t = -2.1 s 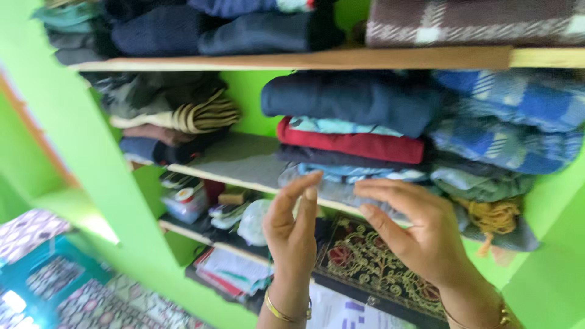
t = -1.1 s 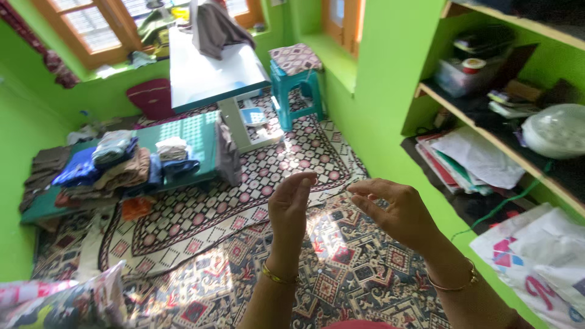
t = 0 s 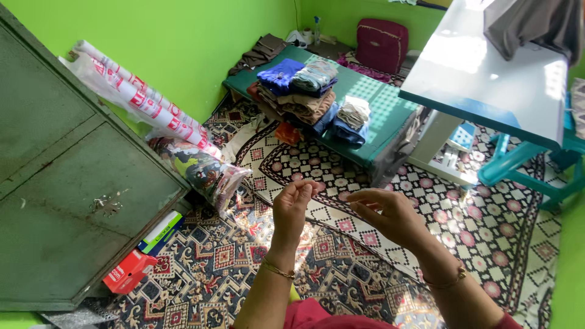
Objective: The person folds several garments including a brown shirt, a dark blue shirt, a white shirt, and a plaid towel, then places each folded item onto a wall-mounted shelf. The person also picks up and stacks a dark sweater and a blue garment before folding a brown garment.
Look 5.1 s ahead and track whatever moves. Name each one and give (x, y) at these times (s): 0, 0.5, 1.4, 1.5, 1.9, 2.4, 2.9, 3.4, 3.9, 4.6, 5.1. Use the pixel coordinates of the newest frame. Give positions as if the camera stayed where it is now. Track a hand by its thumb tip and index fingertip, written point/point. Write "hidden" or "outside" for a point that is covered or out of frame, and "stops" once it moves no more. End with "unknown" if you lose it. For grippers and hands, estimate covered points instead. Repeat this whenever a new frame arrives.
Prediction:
royal blue zip jacket: (281, 75) (281, 75) (281, 75) (281, 75) (281, 75) (281, 75) (281, 75) (275, 82) (273, 80) (279, 91) (283, 88)
left hand: (309, 185)/(316, 184) (259, 119)/(266, 119) (253, 71)/(257, 72) (254, 73)/(258, 74) (258, 85)/(261, 88) (267, 94)/(269, 98) (276, 95)/(272, 98) (275, 95)/(271, 101) (272, 98)/(272, 108) (267, 106)/(269, 110) (253, 114)/(244, 113)
right hand: (352, 207)/(345, 199) (287, 136)/(285, 132) (275, 79)/(275, 84) (277, 79)/(277, 84) (279, 91)/(280, 94) (287, 87)/(290, 88) (288, 86)/(299, 84) (286, 88)/(296, 92) (277, 80)/(286, 77) (287, 88)/(293, 81) (260, 97)/(257, 94)

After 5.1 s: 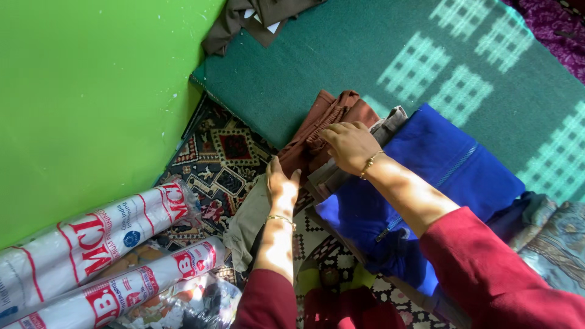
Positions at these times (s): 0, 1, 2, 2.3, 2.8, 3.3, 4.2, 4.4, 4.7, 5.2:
brown textured shirt: (311, 128) (312, 131) (288, 136) (287, 136) (303, 123) (258, 134) (95, 283) (123, 309) (184, 314) (182, 312)
folded brown trousers: (346, 126) (346, 126) (346, 126) (346, 126) (337, 147) (334, 149) (401, 141) (392, 232) (380, 230) (376, 221)
left hand: (298, 170)/(273, 156) (312, 165)/(310, 154) (249, 143)/(235, 150) (276, 155)/(262, 155) (317, 152)/(289, 133) (260, 153)/(234, 136) (149, 263)/(108, 240) (165, 284)/(130, 254) (208, 291)/(181, 255) (209, 294)/(184, 266)
right hand: (330, 152)/(320, 132) (326, 173)/(323, 141) (339, 167)/(330, 122) (340, 163)/(329, 121) (347, 159)/(336, 131) (354, 149)/(347, 132) (464, 123)/(445, 99) (412, 213)/(439, 178) (400, 218)/(433, 182) (406, 208)/(421, 170)

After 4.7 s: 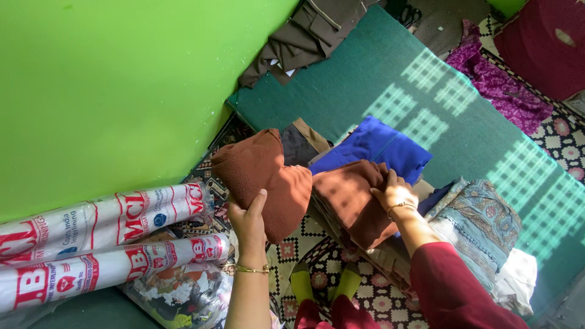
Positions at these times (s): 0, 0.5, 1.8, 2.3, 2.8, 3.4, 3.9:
brown textured shirt: (263, 181) (259, 186) (280, 189) (386, 262) outside outside outside
left hand: (263, 192)/(248, 176) (260, 199)/(245, 186) (272, 208)/(251, 184) (352, 309)/(336, 230) outside outside unknown
right hand: (371, 192)/(392, 169) (374, 183)/(383, 158) (356, 212)/(328, 221) (454, 296)/(431, 242) outside outside unknown

